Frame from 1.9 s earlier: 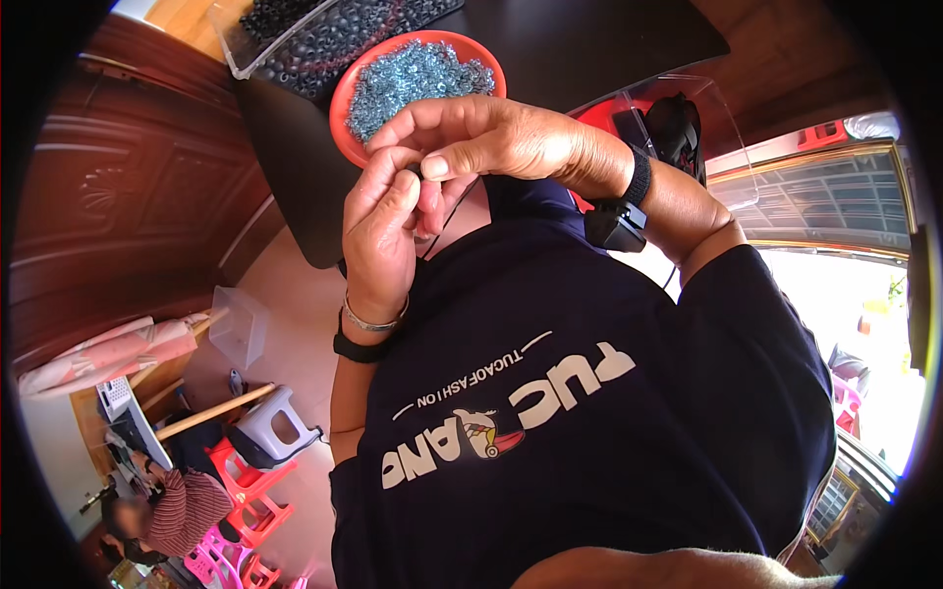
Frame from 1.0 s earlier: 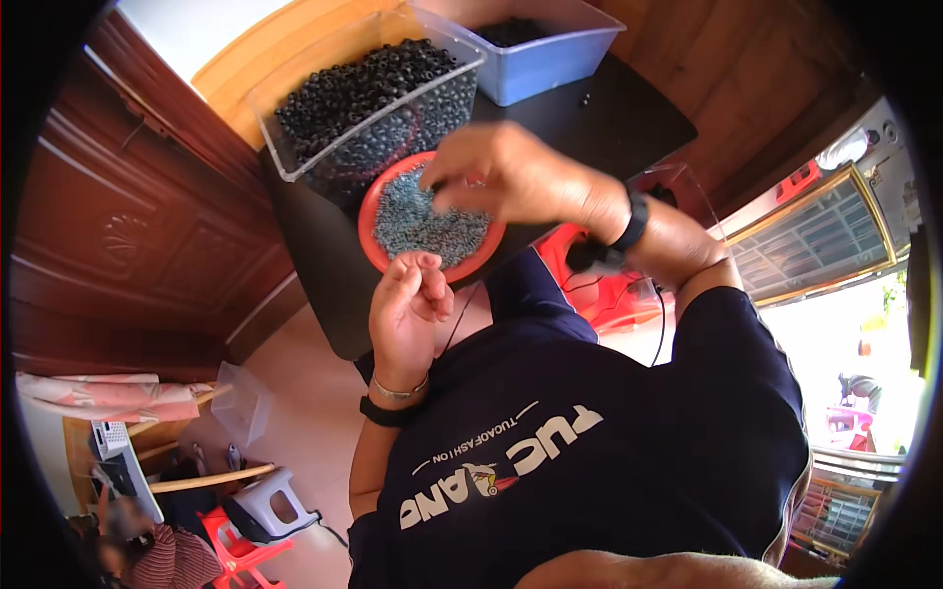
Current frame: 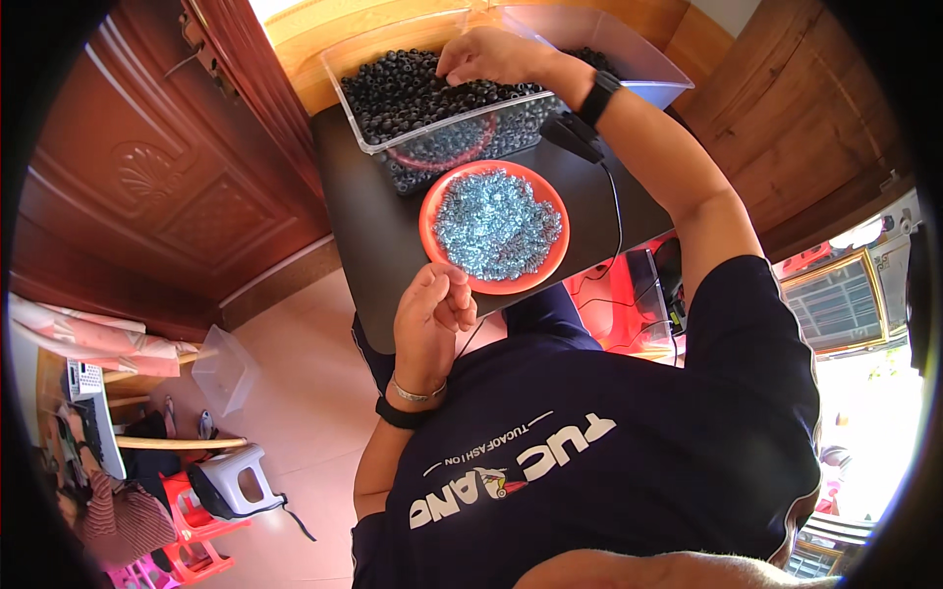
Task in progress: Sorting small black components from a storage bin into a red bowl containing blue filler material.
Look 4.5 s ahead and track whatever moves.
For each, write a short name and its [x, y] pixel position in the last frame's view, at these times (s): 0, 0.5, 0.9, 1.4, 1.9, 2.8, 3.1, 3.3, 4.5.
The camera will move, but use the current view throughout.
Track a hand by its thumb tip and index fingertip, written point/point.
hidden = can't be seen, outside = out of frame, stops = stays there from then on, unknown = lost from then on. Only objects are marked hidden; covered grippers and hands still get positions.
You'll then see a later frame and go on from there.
black plastic bead: hidden [497, 216] [500, 263] [502, 266] [461, 272] [464, 272] [484, 256] [490, 253] [423, 166]
small blue metal insert: hidden hidden hidden hidden hidden hidden [497, 232] [494, 249] [423, 166]
left hand: [440, 276]/[460, 280] [470, 244]/[497, 239] [479, 258]/[507, 253] [487, 262]/[504, 254] [450, 275]/[468, 271] [452, 275]/[470, 274] [473, 258]/[488, 258] [477, 255]/[491, 255] [407, 169]/[432, 168]
right hand: [455, 82]/[446, 75] [511, 219]/[487, 210] [522, 278]/[513, 253] [514, 283]/[505, 259] [518, 240]/[513, 230] [499, 223]/[491, 216] [507, 230]/[498, 230] [503, 252]/[493, 250] [399, 88]/[393, 87]

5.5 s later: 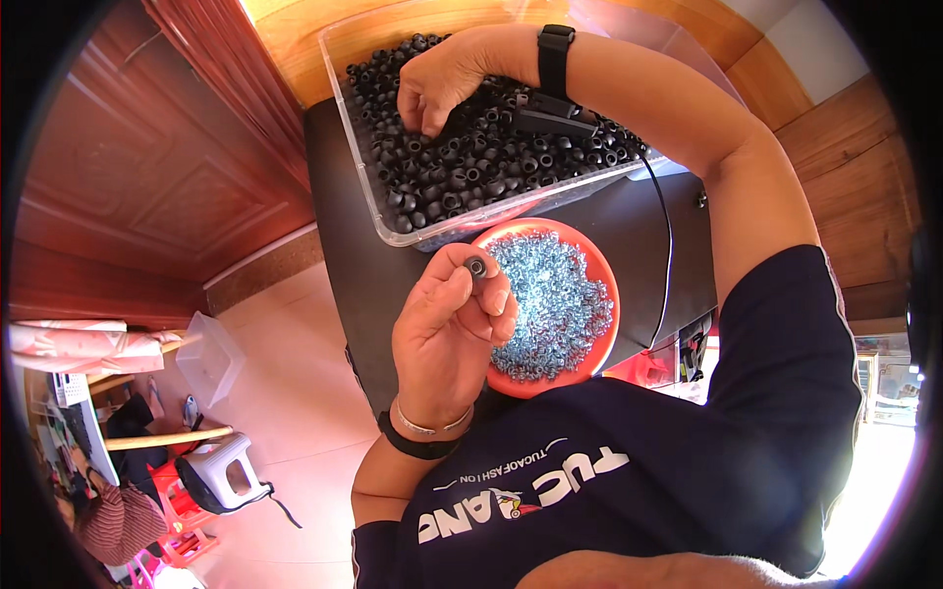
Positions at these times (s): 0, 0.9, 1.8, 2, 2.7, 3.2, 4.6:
black plastic bead: [474, 267] [476, 264] [467, 258] [470, 249] [525, 351] [509, 370] [514, 365]
small blue metal insert: [476, 268] [477, 264] [468, 258] [472, 249] [525, 351] [509, 370] [516, 365]
small black plastic cap: hidden hidden hidden hidden [547, 324] [527, 357] [536, 354]
left hand: [454, 270]/[489, 270] [454, 266]/[486, 269] [447, 263]/[479, 260] [454, 251]/[481, 252] [503, 357]/[538, 351] [486, 374]/[520, 370] [502, 369]/[521, 363]
right hand: [436, 133]/[424, 131] [527, 74]/[505, 72] [429, 121]/[422, 116] [442, 81]/[435, 78] [557, 329]/[544, 331] [538, 359]/[522, 350] [546, 354]/[533, 355]

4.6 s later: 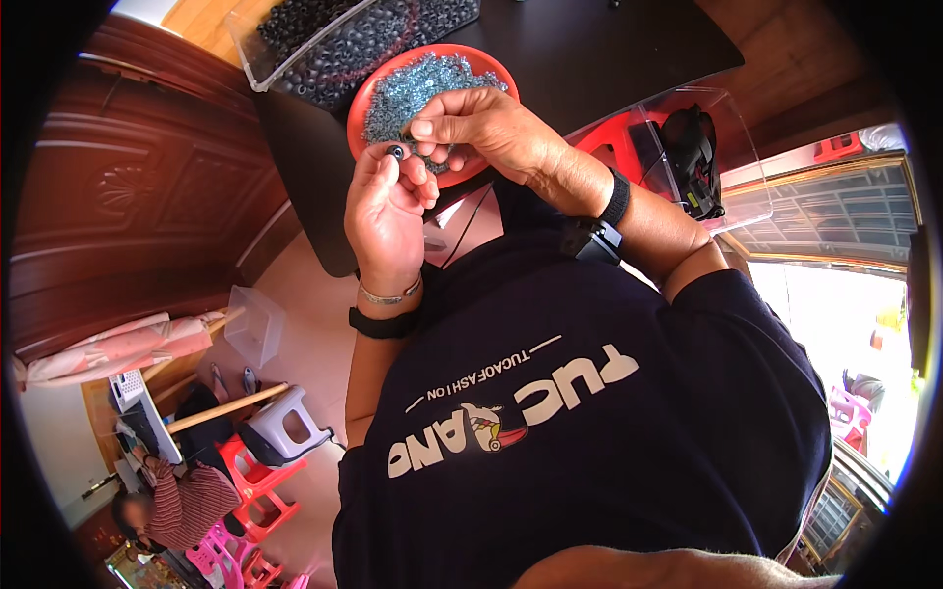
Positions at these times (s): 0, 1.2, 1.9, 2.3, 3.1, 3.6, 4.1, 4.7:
black plastic bead: [395, 152] [411, 154] [406, 157] [414, 162] [415, 156] [423, 160] [424, 160] [401, 102]
small black plastic cap: [410, 134] [418, 145] [410, 155] [418, 160] [425, 155] [430, 154] [429, 159] [406, 100]
left hand: [382, 158]/[403, 150] [395, 155]/[418, 153] [392, 158]/[425, 144] [396, 163]/[432, 150] [398, 164]/[420, 151] [410, 168]/[429, 158] [413, 168]/[433, 163] [385, 108]/[413, 103]
right hand: [416, 130]/[412, 139] [423, 135]/[428, 149] [416, 153]/[376, 148] [426, 160]/[383, 146] [441, 165]/[418, 142] [445, 159]/[426, 149] [442, 166]/[436, 153] [417, 107]/[422, 84]

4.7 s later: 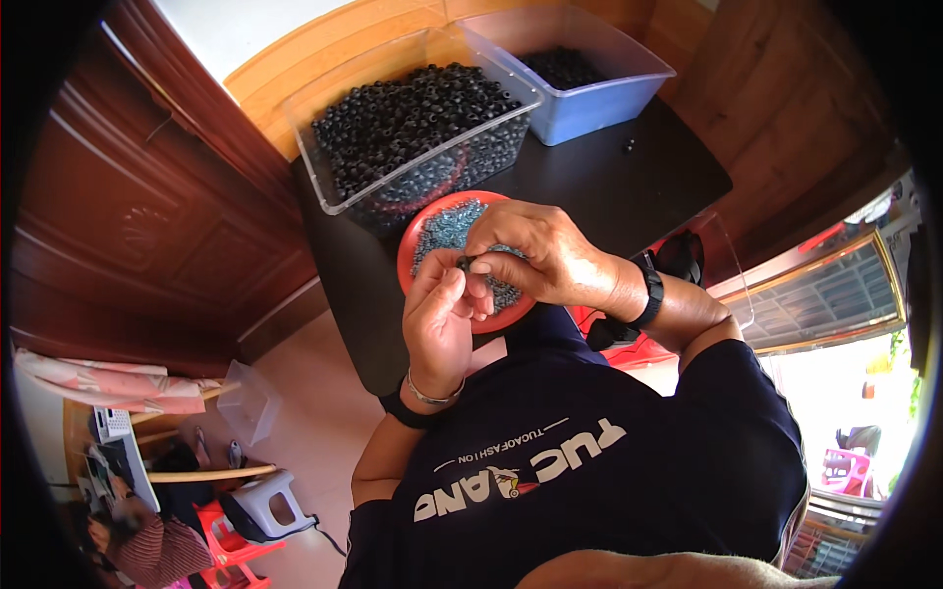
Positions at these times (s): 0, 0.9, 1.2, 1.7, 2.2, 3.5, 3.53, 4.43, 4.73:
black plastic bead: hidden hidden hidden hidden hidden [440, 242] [443, 249] [408, 306] [416, 310]
left hand: [452, 266]/[473, 263] [394, 257]/[415, 259] [391, 254]/[414, 257] [409, 264]/[429, 267] [425, 274]/[445, 278] [414, 266]/[444, 248] [416, 268]/[445, 251] [400, 314]/[417, 302] [408, 316]/[422, 307]
right hand: [480, 272]/[487, 253] [379, 143]/[377, 140] [401, 131]/[396, 128] [416, 85]/[414, 86] [462, 102]/[451, 92] [454, 256]/[435, 238] [456, 263]/[437, 245] [496, 271]/[490, 262] [492, 270]/[490, 261]

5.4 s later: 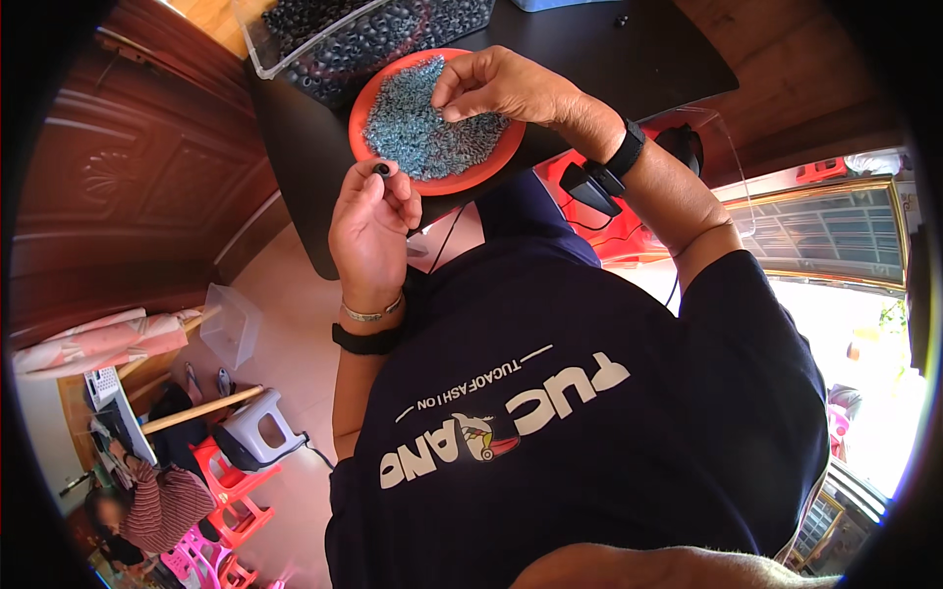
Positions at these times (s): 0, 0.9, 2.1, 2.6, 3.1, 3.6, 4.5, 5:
black plastic bead: [382, 169] [411, 142] [395, 123] [416, 135] [401, 146] [370, 152] [333, 164] [341, 163]
small blue metal insert: [439, 115] [427, 140] [432, 119] [412, 129] [392, 140] [371, 151] [334, 165] [342, 164]
left hand: [371, 176]/[389, 167] [400, 146]/[420, 139] [383, 127]/[402, 122] [410, 138]/[428, 136] [395, 149]/[416, 145] [355, 157]/[376, 150] [317, 169]/[344, 164] [324, 167]/[350, 165]
right hand: [444, 116]/[440, 110] [436, 143]/[429, 137] [445, 120]/[443, 111] [433, 141]/[438, 133] [414, 153]/[397, 145] [376, 128]/[367, 122] outside outside

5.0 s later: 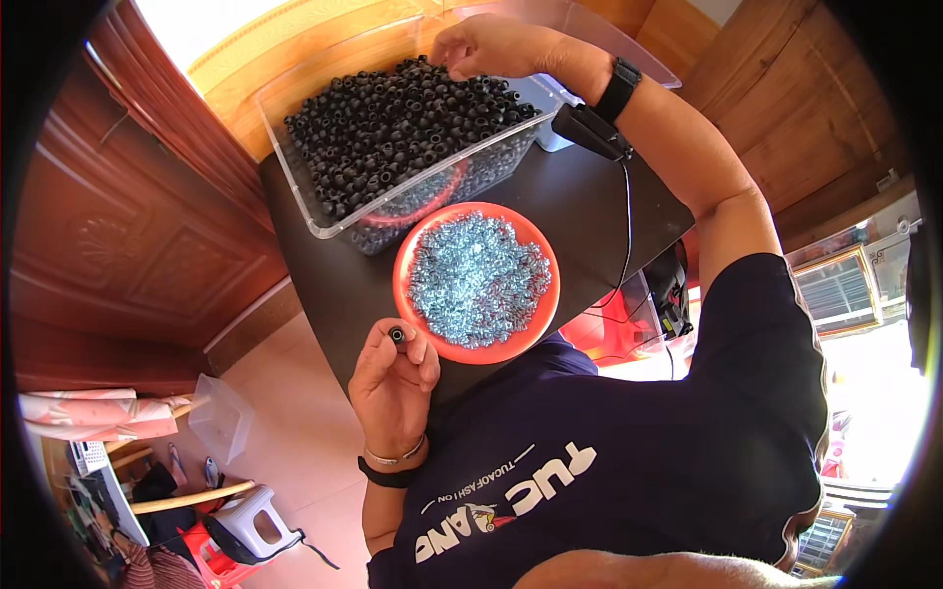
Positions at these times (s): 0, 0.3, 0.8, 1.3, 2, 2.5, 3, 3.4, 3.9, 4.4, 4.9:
black plastic bead: [396, 334] [401, 335] [361, 378] [343, 373] [403, 369] [443, 350] [452, 357] [454, 357] [447, 351] [449, 350] [460, 367]
small blue metal insert: [398, 336] [402, 337] [361, 380] [343, 374] [405, 369] [444, 350] [452, 359] [454, 357] [447, 351] [451, 353] hidden
small black plastic cap: hidden hidden hidden hidden [426, 206] [456, 336] [469, 354] [472, 358] [467, 353] [454, 344] [465, 364]
left hand: [381, 338]/[404, 335] [385, 339]/[408, 336] [345, 382]/[369, 379] [327, 377]/[350, 373] [388, 375]/[412, 365] [420, 356]/[452, 350] [430, 363]/[461, 355] [432, 363]/[463, 348] [432, 358]/[449, 345] [440, 357]/[452, 345] [449, 369]/[471, 358]
right hand: [451, 80]/[442, 69] [472, 105]/[477, 100] [393, 118]/[392, 116] [379, 144]/[379, 141] [447, 205]/[407, 194] [469, 342]/[450, 338] [483, 356]/[461, 352] [483, 359]/[468, 347] [478, 349]/[470, 349] [460, 339]/[464, 345] [475, 364]/[435, 356]

